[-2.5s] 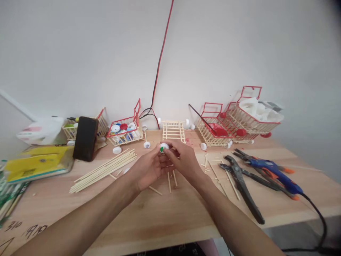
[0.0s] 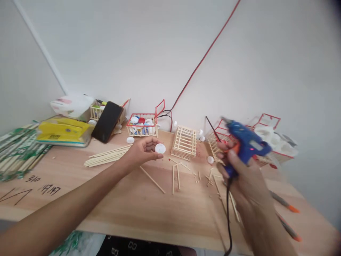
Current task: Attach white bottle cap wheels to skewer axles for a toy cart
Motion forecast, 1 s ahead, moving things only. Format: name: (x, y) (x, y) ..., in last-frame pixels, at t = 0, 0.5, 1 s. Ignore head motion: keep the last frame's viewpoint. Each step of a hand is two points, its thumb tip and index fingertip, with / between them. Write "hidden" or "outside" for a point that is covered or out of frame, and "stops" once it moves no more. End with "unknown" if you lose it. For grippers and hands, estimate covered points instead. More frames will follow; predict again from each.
blue hot glue gun: (245, 141) (190, 154) (186, 161)
right hand: (229, 150)/(229, 146) (182, 163)/(179, 167) (180, 168)/(182, 181)

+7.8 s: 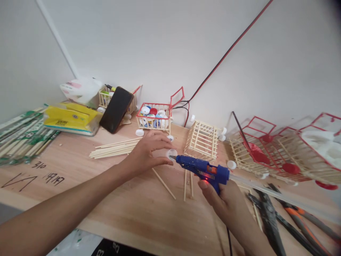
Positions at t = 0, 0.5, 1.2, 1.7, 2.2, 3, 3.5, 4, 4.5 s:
right hand: (200, 177)/(205, 192) (204, 178)/(203, 189) (201, 180)/(200, 187) (201, 178)/(201, 187) (202, 179)/(204, 188) (202, 178)/(208, 193) (202, 180)/(204, 191) (202, 178)/(202, 188) (201, 180)/(199, 186)

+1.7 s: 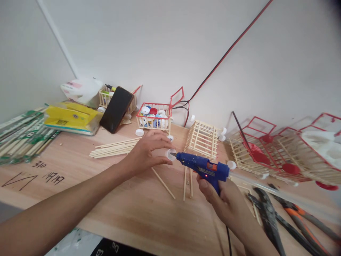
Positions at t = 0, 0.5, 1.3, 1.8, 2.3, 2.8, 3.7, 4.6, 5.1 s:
right hand: (201, 178)/(201, 187) (202, 178)/(204, 188) (202, 178)/(208, 192) (202, 180)/(204, 191) (201, 178)/(202, 188) (201, 179)/(199, 186) (202, 180)/(205, 191) (203, 179)/(204, 188) (201, 180)/(209, 196)

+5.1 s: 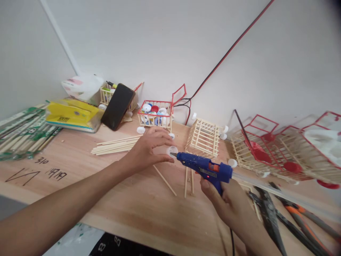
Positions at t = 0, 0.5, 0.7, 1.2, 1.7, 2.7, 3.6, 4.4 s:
white bottle cap: (173, 151) (173, 152) (173, 152) (172, 152) (173, 153) (173, 153) (174, 154) (182, 176)
blue hot glue gun: (208, 168) (210, 166) (210, 167) (212, 166) (210, 167) (215, 164) (229, 161) (238, 158)
left hand: (175, 160)/(177, 148) (175, 161)/(177, 147) (175, 161)/(177, 148) (174, 161)/(176, 148) (175, 162)/(178, 149) (175, 162)/(177, 149) (176, 161)/(179, 150) (180, 181)/(183, 171)
right hand: (202, 177)/(210, 193) (204, 176)/(205, 186) (204, 177)/(209, 190) (207, 177)/(206, 186) (204, 176)/(209, 190) (210, 175)/(214, 192) (223, 171)/(220, 187) (236, 169)/(227, 179)

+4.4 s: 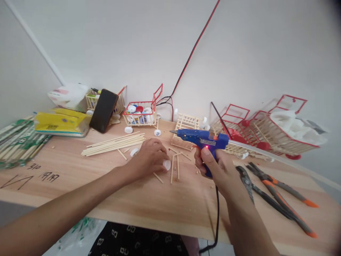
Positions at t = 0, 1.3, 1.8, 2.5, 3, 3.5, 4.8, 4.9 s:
white bottle cap: (167, 165) (164, 166) (164, 166) (164, 166) (164, 165) (166, 163) (163, 156) (163, 156)
blue hot glue gun: (205, 141) hidden (205, 150) (189, 151) (191, 154) (192, 156) (189, 156) (189, 156)
left hand: (166, 170)/(168, 162) (279, 182)/(270, 197) (264, 169)/(272, 201) (284, 227)/(278, 226) (163, 167)/(166, 157) (163, 165)/(164, 164) (158, 160)/(163, 157) (158, 160)/(163, 157)

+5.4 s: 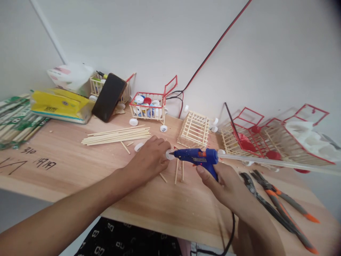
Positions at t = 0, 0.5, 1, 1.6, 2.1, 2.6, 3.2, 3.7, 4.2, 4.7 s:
right hand: (197, 166)/(207, 181) (199, 167)/(200, 173) (196, 166)/(203, 177) (196, 165)/(203, 176) (196, 166)/(204, 176) (195, 167)/(202, 177) (199, 166)/(207, 179) (199, 166)/(205, 176) (198, 167)/(204, 177) (198, 167)/(206, 180)

